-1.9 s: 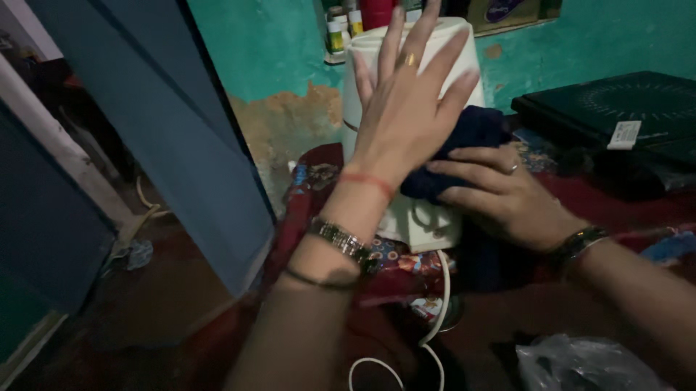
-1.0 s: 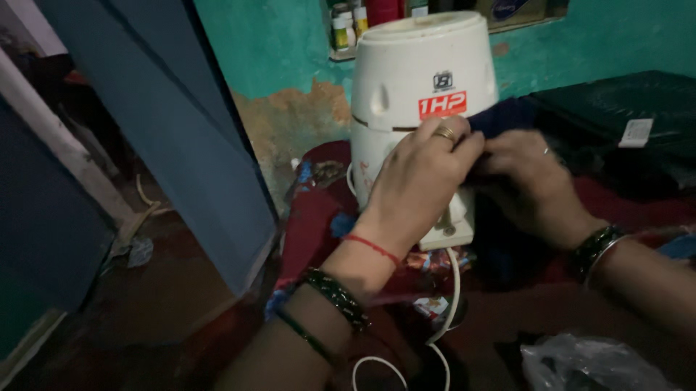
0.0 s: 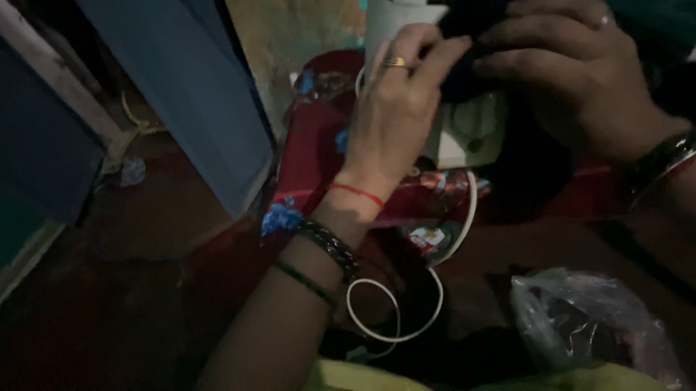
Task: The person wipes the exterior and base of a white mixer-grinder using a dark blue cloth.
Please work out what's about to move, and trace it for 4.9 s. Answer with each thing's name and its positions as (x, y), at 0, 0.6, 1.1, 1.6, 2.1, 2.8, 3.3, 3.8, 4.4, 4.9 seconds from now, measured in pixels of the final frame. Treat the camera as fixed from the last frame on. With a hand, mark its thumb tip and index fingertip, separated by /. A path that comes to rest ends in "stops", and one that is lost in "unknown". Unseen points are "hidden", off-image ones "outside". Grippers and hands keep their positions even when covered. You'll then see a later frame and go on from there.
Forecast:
dark blue cloth: (465, 38) (531, 52) (431, 36) (472, 58) (473, 44) (483, 29) (472, 42) (467, 48) (405, 90) (475, 61)
left hand: (429, 81)/(461, 45) (483, 52)/(509, 37) (411, 92)/(424, 65) (433, 59)/(455, 37) (446, 61)/(447, 46) (449, 73)/(458, 59) (446, 93)/(448, 63) (438, 100)/(445, 60) (425, 155)/(410, 117) (438, 118)/(452, 71)
right hand: (509, 76)/(491, 63) (529, 87)/(535, 80) (486, 79)/(453, 74) (492, 72)/(483, 57) (502, 72)/(485, 61) (508, 86)/(490, 67) (504, 96)/(474, 71) (495, 117)/(465, 77) (457, 148)/(424, 120) (510, 137)/(471, 101)

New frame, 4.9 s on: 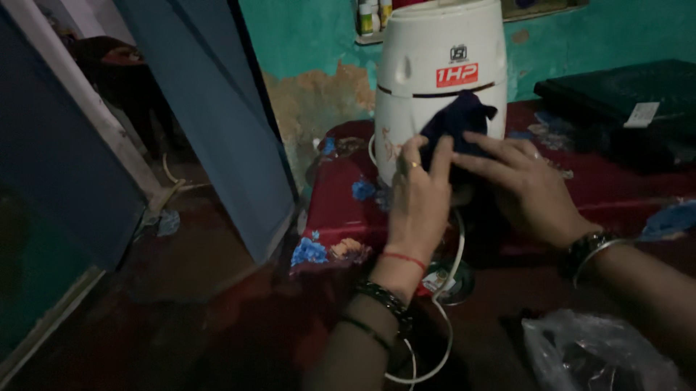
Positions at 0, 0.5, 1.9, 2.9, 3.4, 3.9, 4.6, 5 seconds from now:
dark blue cloth: (459, 128) (417, 116) (414, 100) (416, 69) (440, 73) (451, 57) (494, 57) outside
left hand: (434, 170)/(442, 135) (410, 164)/(398, 122) (392, 134)/(379, 100) (399, 76)/(397, 37) (449, 115)/(415, 52) (480, 97)/(440, 25) (547, 115)/(537, 73) (554, 33)/(536, 6)
right hand: (493, 185)/(458, 157) (458, 156)/(434, 130) (410, 139)/(380, 116) (418, 92)/(398, 73) (467, 124)/(449, 97) (462, 112)/(465, 78) (495, 135)/(530, 106) (526, 53)/(548, 27)

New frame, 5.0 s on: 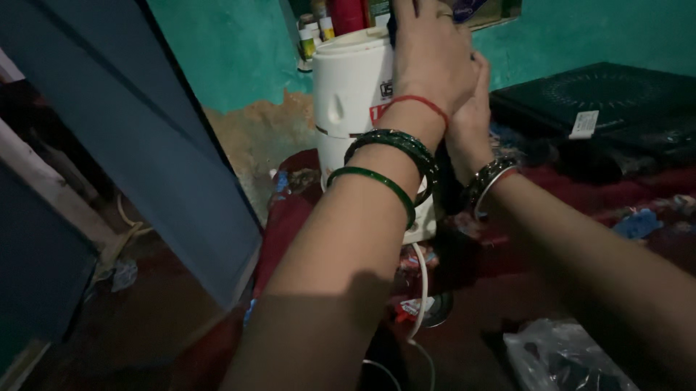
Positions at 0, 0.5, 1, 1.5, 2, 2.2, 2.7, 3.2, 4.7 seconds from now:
dark blue cloth: (396, 27) (431, 78) (441, 34) outside (382, 55) (349, 79) (338, 56) (351, 52) (413, 54)
left hand: (469, 56)/(450, 30) (484, 117)/(460, 94) (476, 97)/(457, 69) (471, 64)/(447, 50) (389, 96)/(386, 31) (353, 133)/(330, 76) (340, 60)/(312, 40) (393, 73)/(355, 29) (353, 33)/(312, 42)
right hand: (448, 76)/(465, 48) (447, 131)/(467, 109) (456, 106)/(468, 84) (459, 73)/(455, 60) (391, 108)/(412, 47) (362, 144)/(353, 92) (350, 98)/(333, 66) (382, 125)/(381, 74) (359, 19)/(382, 13)

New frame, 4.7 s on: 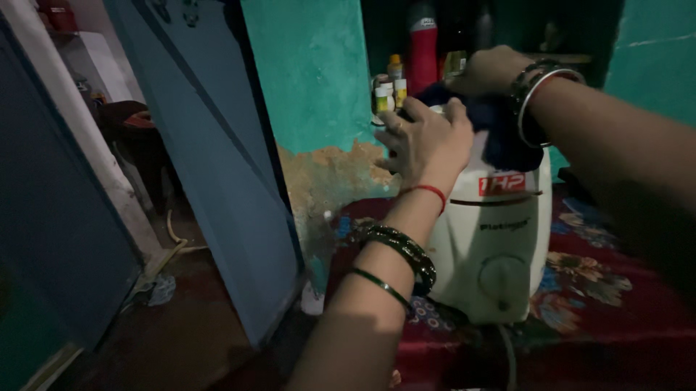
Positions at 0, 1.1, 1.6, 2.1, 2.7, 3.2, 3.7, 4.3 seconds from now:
dark blue cloth: (495, 122) (562, 118) (522, 240) (534, 202) (569, 162) (548, 197) (582, 155) (537, 251)
white mixer-grinder: (484, 206) (484, 206) (482, 193) (518, 192) (510, 194) (505, 200) (488, 204) (483, 212)
left hand: (452, 100)/(405, 102) (534, 104)/(513, 91) (523, 101)/(508, 109) (566, 120)/(530, 102) (570, 84)/(529, 105) (573, 100)/(524, 114) (546, 97)/(523, 120) (548, 113)/(531, 99)
right hand: (445, 84)/(467, 81) (532, 141)/(548, 117) (548, 205)/(559, 203) (543, 166)/(588, 151) (537, 163)/(580, 141) (562, 167)/(602, 149) (556, 149)/(575, 129) (577, 223)/(587, 215)

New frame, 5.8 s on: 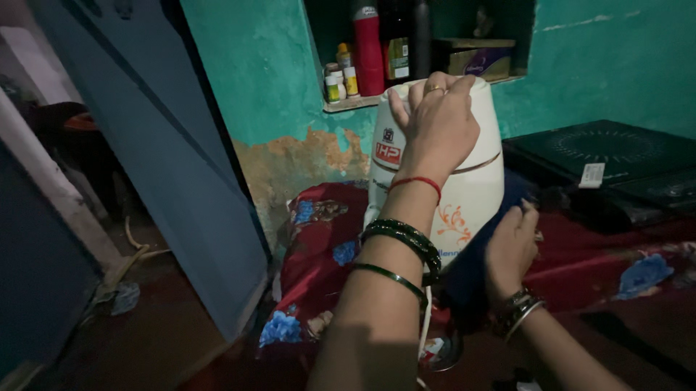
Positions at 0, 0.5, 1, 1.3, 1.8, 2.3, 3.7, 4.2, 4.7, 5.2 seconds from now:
dark blue cloth: (495, 223) (507, 149) (506, 150) (515, 131) (504, 139) (502, 167) (515, 134) (512, 211) (520, 134) (509, 177)
left hand: (462, 106)/(472, 82) (464, 107)/(476, 84) (465, 110)/(475, 86) (470, 104)/(473, 82) (480, 86)/(482, 95) (484, 82)/(487, 92) (479, 73)/(457, 103) (485, 73)/(471, 100) (480, 80)/(472, 98) (477, 80)/(470, 99)
right hand: (513, 203)/(523, 194) (487, 141)/(507, 119) (456, 171)/(484, 141) (465, 151)/(487, 120) (476, 154)/(491, 130) (499, 126)/(507, 103) (455, 156)/(487, 113) (505, 156)/(498, 141) (474, 154)/(492, 126) (507, 112)/(496, 102)

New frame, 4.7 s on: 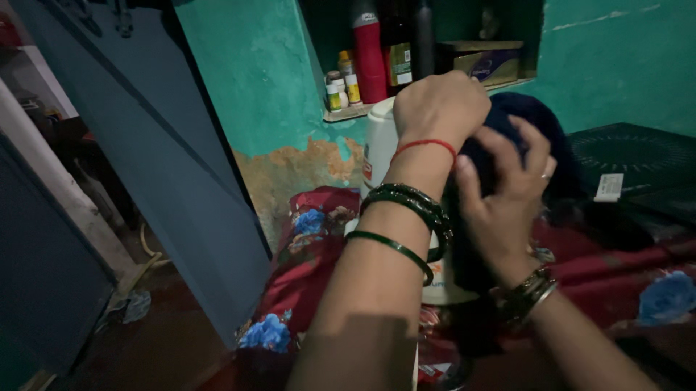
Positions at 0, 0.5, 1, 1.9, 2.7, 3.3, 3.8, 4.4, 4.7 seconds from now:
dark blue cloth: (511, 141) (508, 184) (497, 144) (508, 126) (506, 133) (500, 223) (502, 169) (460, 185) (460, 250)
left hand: (468, 82)/(463, 101) (466, 82)/(461, 103) (470, 66)/(464, 104) (483, 65)/(469, 113) (485, 62)/(469, 101) (486, 59)/(464, 112) (493, 65)/(468, 115) (482, 104)/(471, 77) (433, 268)/(449, 233)
right hand: (462, 163)/(480, 133) (503, 114)/(492, 104) (473, 137)/(492, 112) (462, 145)/(481, 123) (464, 150)/(483, 117) (515, 173)/(518, 159) (450, 224)/(446, 195) (425, 248)/(406, 223) (470, 292)/(448, 279)

